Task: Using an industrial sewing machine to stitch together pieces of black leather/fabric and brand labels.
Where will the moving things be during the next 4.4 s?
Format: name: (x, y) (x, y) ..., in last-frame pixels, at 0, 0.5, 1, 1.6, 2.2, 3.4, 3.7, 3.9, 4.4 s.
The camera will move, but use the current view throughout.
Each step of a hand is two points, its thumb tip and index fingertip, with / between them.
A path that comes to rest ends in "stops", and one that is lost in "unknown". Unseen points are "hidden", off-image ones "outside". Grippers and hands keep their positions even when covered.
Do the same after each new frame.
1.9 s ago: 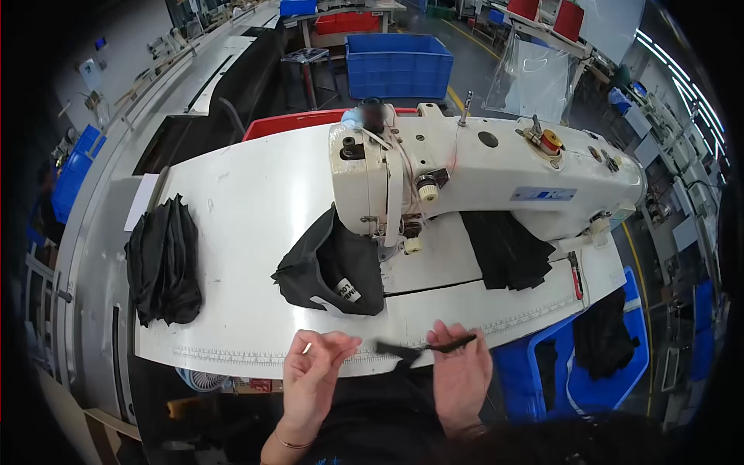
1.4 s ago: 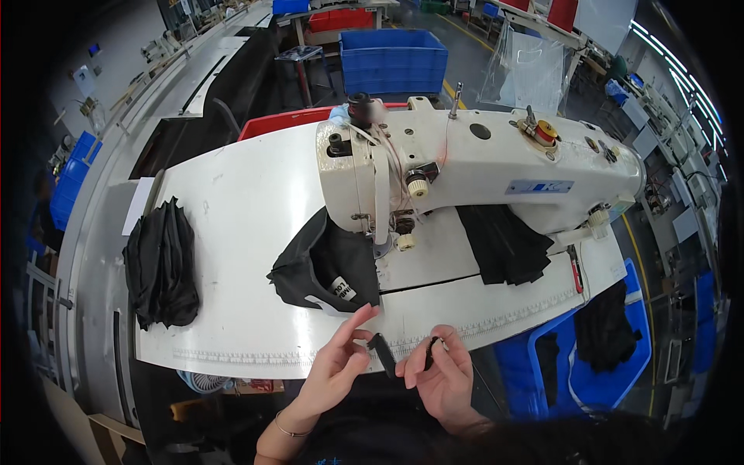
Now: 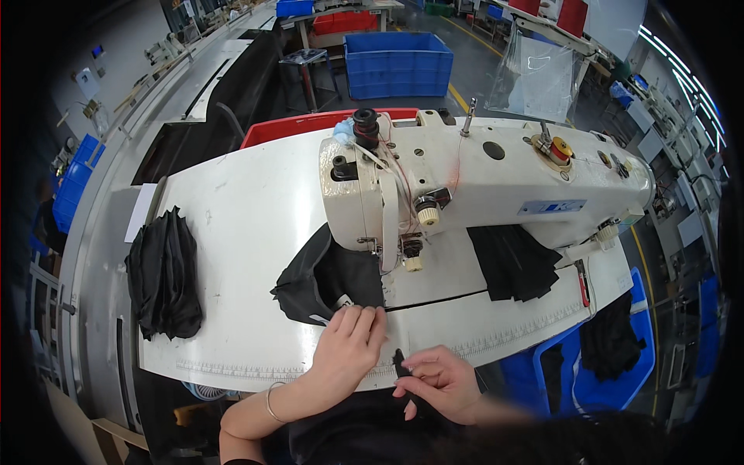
black fabric pouch with brand label: (329, 280) (290, 251) (274, 274) (268, 271) (269, 270) (273, 275) (272, 267) (272, 265) (289, 258)
narrow black fabric strip: (402, 367) (391, 351) hidden hidden (381, 341) (382, 351) stops
left hand: (372, 339)/(376, 314) (364, 278)/(352, 264) (355, 313)/(363, 294) (344, 329)/(358, 307) (347, 324)/(358, 302) (351, 314)/(361, 296) (352, 307)/(361, 289) (352, 307)/(361, 288) (351, 307)/(354, 288)
right hand: (408, 383)/(395, 367) (408, 303)/(407, 296) (402, 322)/(408, 317) (384, 334)/(392, 326) (390, 333)/(393, 329) (390, 337)/(387, 326) (387, 339)/(384, 327) (387, 341)/(386, 330) (411, 312)/(409, 308)

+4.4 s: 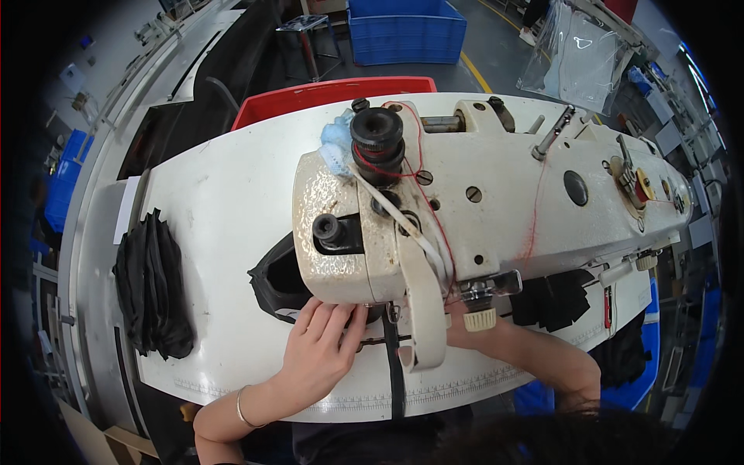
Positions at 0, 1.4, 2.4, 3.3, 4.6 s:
black fabric pouch with brand label: (280, 280) (289, 340) (334, 340) (336, 347) (341, 352)
left hand: (355, 333)/(360, 312) (360, 372)/(371, 352) (367, 420)/(376, 408) (357, 422)/(371, 408) (375, 417)/(387, 401)
right hand: (424, 328)/(421, 323) (414, 368)/(400, 345) (402, 427)/(388, 389) (418, 430)/(410, 412) (416, 433)/(407, 414)

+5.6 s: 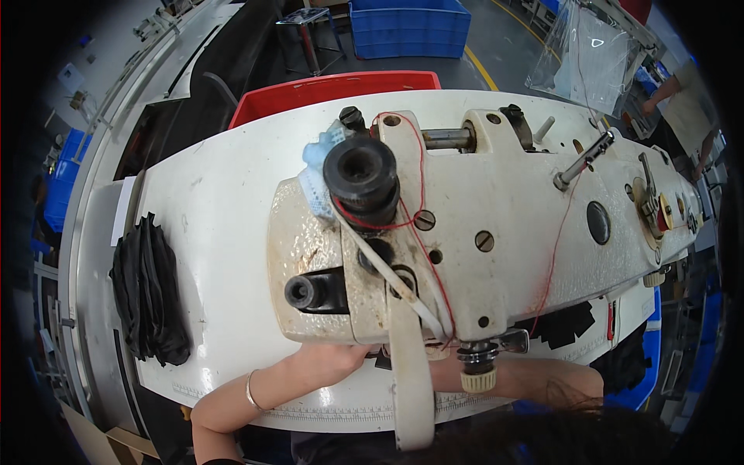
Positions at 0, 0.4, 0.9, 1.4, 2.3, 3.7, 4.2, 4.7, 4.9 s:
black fabric pouch with brand label: hidden hidden hidden hidden (298, 337) (254, 291) (248, 292) (271, 282) (289, 316)
narrow black fabric strip: (382, 362) (437, 403) (436, 405) (436, 408) (360, 410) (364, 366) (371, 373) (392, 359) (391, 358)
left hand: (358, 349)/(379, 330) (343, 345)/(364, 320) (348, 352)/(367, 327) (348, 348)/(371, 327) (349, 396)/(367, 383) (352, 270)/(362, 248) (361, 268)/(373, 235) (261, 354)/(264, 334) (249, 348)/(250, 323)
right hand: (406, 365)/(402, 354) (420, 351)/(416, 348) (409, 358)/(408, 355) (405, 345)/(409, 321) (383, 448)/(369, 432) (396, 338)/(384, 325) (411, 351)/(403, 343) (404, 457)/(378, 447) (374, 428)/(360, 423)

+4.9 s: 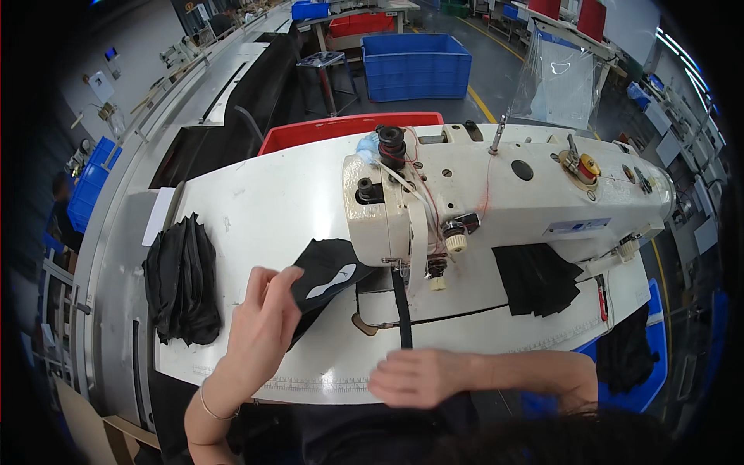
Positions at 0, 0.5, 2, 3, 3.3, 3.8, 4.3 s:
black fabric pouch with brand label: (325, 277) (303, 291) (305, 262) (280, 293) (280, 308) (280, 310) (283, 315)
narrow black fabric strip: (405, 325) (405, 325) (404, 330) (398, 345) (396, 349) stops
left hand: (288, 305)/(294, 279) (268, 250)/(274, 237) (359, 290)/(364, 275) (360, 322)/(371, 300) (367, 331)/(372, 305) (369, 318)/(374, 296) (379, 333)/(383, 310)
right hand: (388, 395)/(376, 386) (347, 313)/(344, 301) (408, 407)/(389, 364) (420, 342)/(422, 337) (416, 347)/(417, 342) (414, 352)/(417, 350) (413, 347)/(415, 343)

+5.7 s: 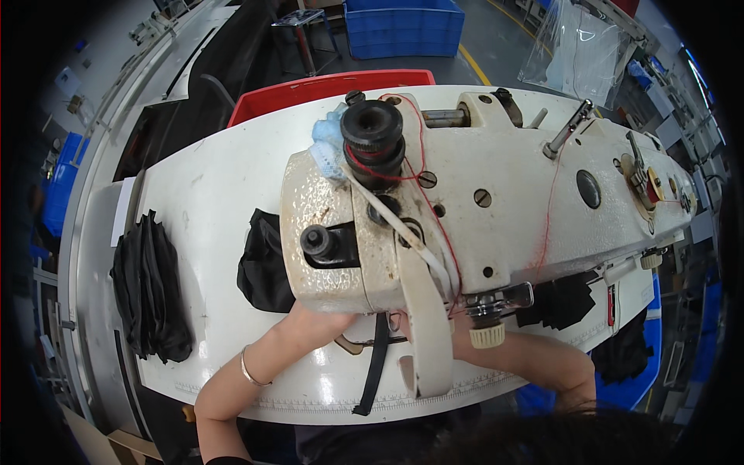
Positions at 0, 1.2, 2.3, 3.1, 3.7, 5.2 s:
black fabric pouch with brand label: (267, 267) (272, 279) (282, 297) (281, 335) (291, 288) (314, 325)
narrow black fabric strip: (378, 358) (382, 359) (380, 362) (382, 391) (388, 356) (383, 344)
left hand: (352, 308)/(368, 291) (357, 322)/(373, 302) (357, 325)/(365, 309) (364, 355)/(378, 335) (353, 356)/(350, 348) (292, 329)/(279, 330)
right hand: (408, 331)/(394, 314) (413, 339)/(400, 327) (402, 341)/(394, 326) (411, 361)/(397, 346) (413, 366)/(400, 354) (332, 386)/(334, 377)

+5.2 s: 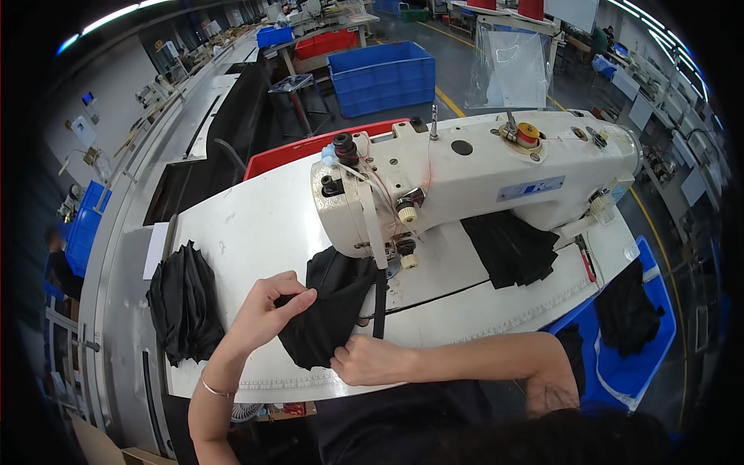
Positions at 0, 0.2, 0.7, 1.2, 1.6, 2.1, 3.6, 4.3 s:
black fabric pouch with brand label: (329, 305) (326, 293) (344, 313) (347, 323) (341, 313) (342, 322) hidden hidden
narrow black fabric strip: (380, 305) (376, 299) (394, 310) (391, 315) (394, 319) (397, 328) hidden hidden
left hand: (313, 293)/(303, 301) (325, 333)/(315, 329) (366, 382)/(378, 363) (376, 392)/(385, 381) (343, 385)/(357, 353) (375, 373)/(380, 363) (363, 321)/(368, 295) (367, 343)/(371, 320)
right hand: (348, 369)/(349, 359) (361, 373)/(359, 353) (427, 361)/(416, 351) (421, 366)/(408, 360) (423, 370)/(413, 364) (428, 376)/(417, 366) (414, 338)/(411, 334) (417, 323)/(405, 314)

